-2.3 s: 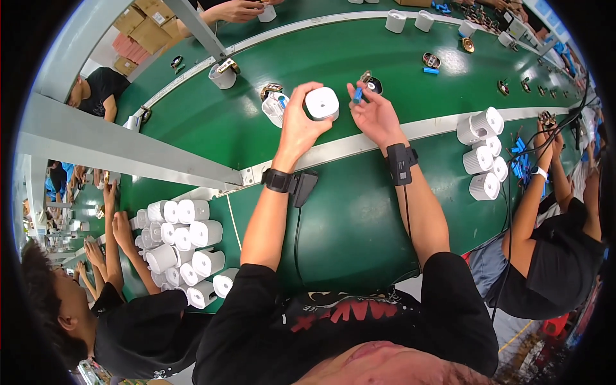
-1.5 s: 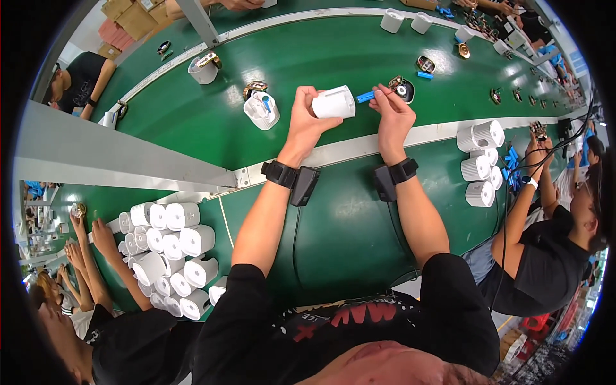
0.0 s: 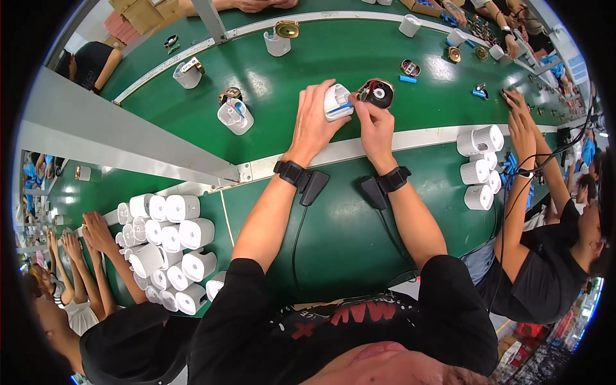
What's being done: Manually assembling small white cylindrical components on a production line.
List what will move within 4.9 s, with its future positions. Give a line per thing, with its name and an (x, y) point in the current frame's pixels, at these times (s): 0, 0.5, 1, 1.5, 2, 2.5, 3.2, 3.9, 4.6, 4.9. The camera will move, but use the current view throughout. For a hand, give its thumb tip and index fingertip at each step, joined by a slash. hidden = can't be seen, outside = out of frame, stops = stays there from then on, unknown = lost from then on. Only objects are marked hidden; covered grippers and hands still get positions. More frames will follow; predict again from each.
white cylindrical housing: (338, 102) (334, 102) (326, 100) (338, 107) (341, 106) (284, 92) (247, 105) stops
gold speaker module with blue battery: (375, 94) (370, 95) (332, 128) (350, 143) (352, 140) (307, 97) (284, 111) stops
white cylindrical housing: (487, 139) (487, 139) (487, 139) (487, 139) (487, 139) (487, 139) (487, 139) (487, 139) (482, 129) (372, 82)
gold speaker module with blue battery: (480, 91) (480, 91) (480, 91) (480, 91) (480, 91) (480, 91) (452, 83) (460, 96) (425, 94) (429, 91)
left hand: (344, 117)/(333, 83) (347, 115)/(327, 85) (349, 115)/(321, 90) (348, 112)/(334, 93) (345, 110)/(334, 91) (294, 106)/(273, 78) (308, 100)/(274, 46) (441, 151)/(453, 120) (471, 138)/(490, 125) (381, 107)/(370, 65)
right hand: (355, 106)/(350, 101) (352, 107)/(348, 93) (361, 105)/(352, 92) (349, 102)/(338, 107) (355, 98)/(342, 102) (436, 97)/(446, 94) (434, 80)/(454, 90) (421, 91)/(417, 86) (375, 98)/(379, 84) (388, 90)/(386, 83)

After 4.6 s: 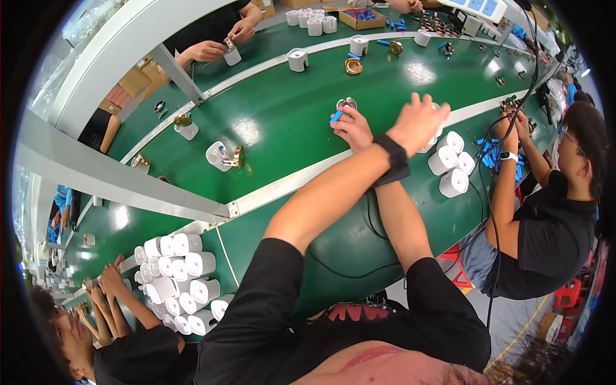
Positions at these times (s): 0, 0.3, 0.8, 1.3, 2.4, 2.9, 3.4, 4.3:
white cylindrical housing: (436, 117) (315, 111) (297, 136) (300, 138) (299, 139) (299, 139) (297, 139) (208, 156)
gold speaker module with blue battery: (345, 107) (336, 105) (305, 108) (293, 112) (304, 115) (307, 111) (301, 116) (221, 145)
left hand: (428, 130)/(441, 110) (329, 130)/(311, 97) (309, 151)/(292, 127) (313, 154)/(298, 128) (317, 160)/(307, 127) (314, 155)/(308, 128) (315, 155)/(311, 129) (319, 137)/(312, 105)
right hand: (334, 122)/(337, 109) (342, 112)/(340, 106) (328, 119)/(332, 110) (333, 118)/(331, 111) (324, 135)/(322, 128) (316, 159)/(314, 124) (319, 153)/(316, 126) (321, 140)/(321, 137)

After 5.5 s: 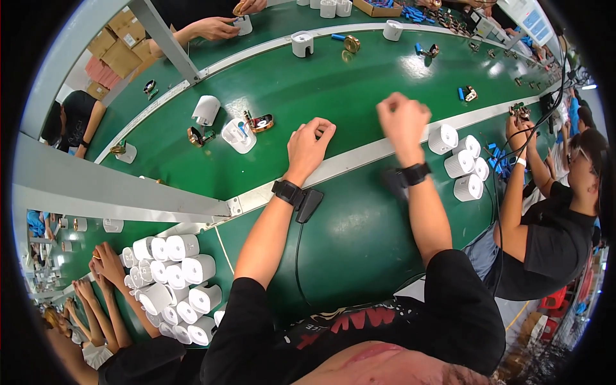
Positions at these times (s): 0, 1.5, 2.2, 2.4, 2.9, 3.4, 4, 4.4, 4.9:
white cylindrical housing: (443, 139) (329, 118) (323, 123) (323, 122) (319, 121) (317, 121) (320, 120) stops
gold speaker module with blue battery: (468, 93) (468, 93) (468, 93) (468, 93) (468, 93) (468, 93) (468, 93) (434, 99) (412, 102)
left hand: (334, 129)/(330, 129) (336, 124)/(322, 104) (331, 130)/(323, 106) (330, 130)/(322, 107) (326, 129)/(317, 107) (324, 127)/(313, 107) (330, 127)/(317, 104) (334, 129)/(322, 106) (336, 132)/(324, 107)
right hand: (387, 105)/(392, 108) (342, 121)/(347, 116) (339, 134)/(341, 131) (339, 137)/(341, 134) (337, 140)/(341, 139) (338, 140)/(341, 139) (390, 102)/(395, 98) (417, 104)/(427, 97) (405, 111)/(410, 106)

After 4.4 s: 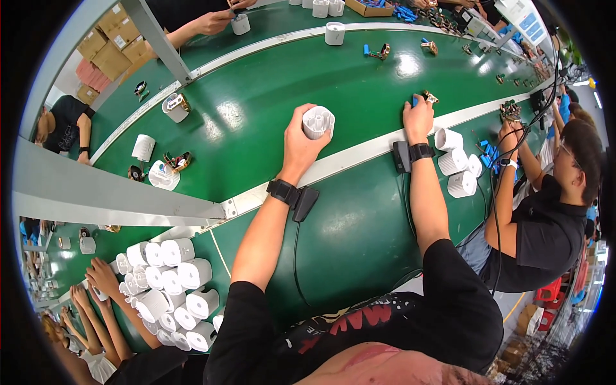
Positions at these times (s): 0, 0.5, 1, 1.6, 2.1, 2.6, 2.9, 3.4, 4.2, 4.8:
white cylindrical housing: (318, 122) (318, 124) (318, 124) (318, 124) (323, 126) (324, 127) (326, 126) (322, 124) (324, 130) (274, 114)
gold speaker module with blue battery: (426, 98) (407, 100) (385, 90) (346, 106) (359, 92) (348, 95) (337, 96) (330, 100) (337, 104) (289, 102)
right hand: (406, 105)/(416, 98) (395, 112)/(399, 107) (402, 91)/(398, 91) (365, 101)/(351, 99) (354, 107)/(351, 93) (343, 117)/(341, 105) (341, 123)/(340, 112) (330, 148)/(328, 109) (335, 146)/(330, 112) (372, 109)/(373, 99)

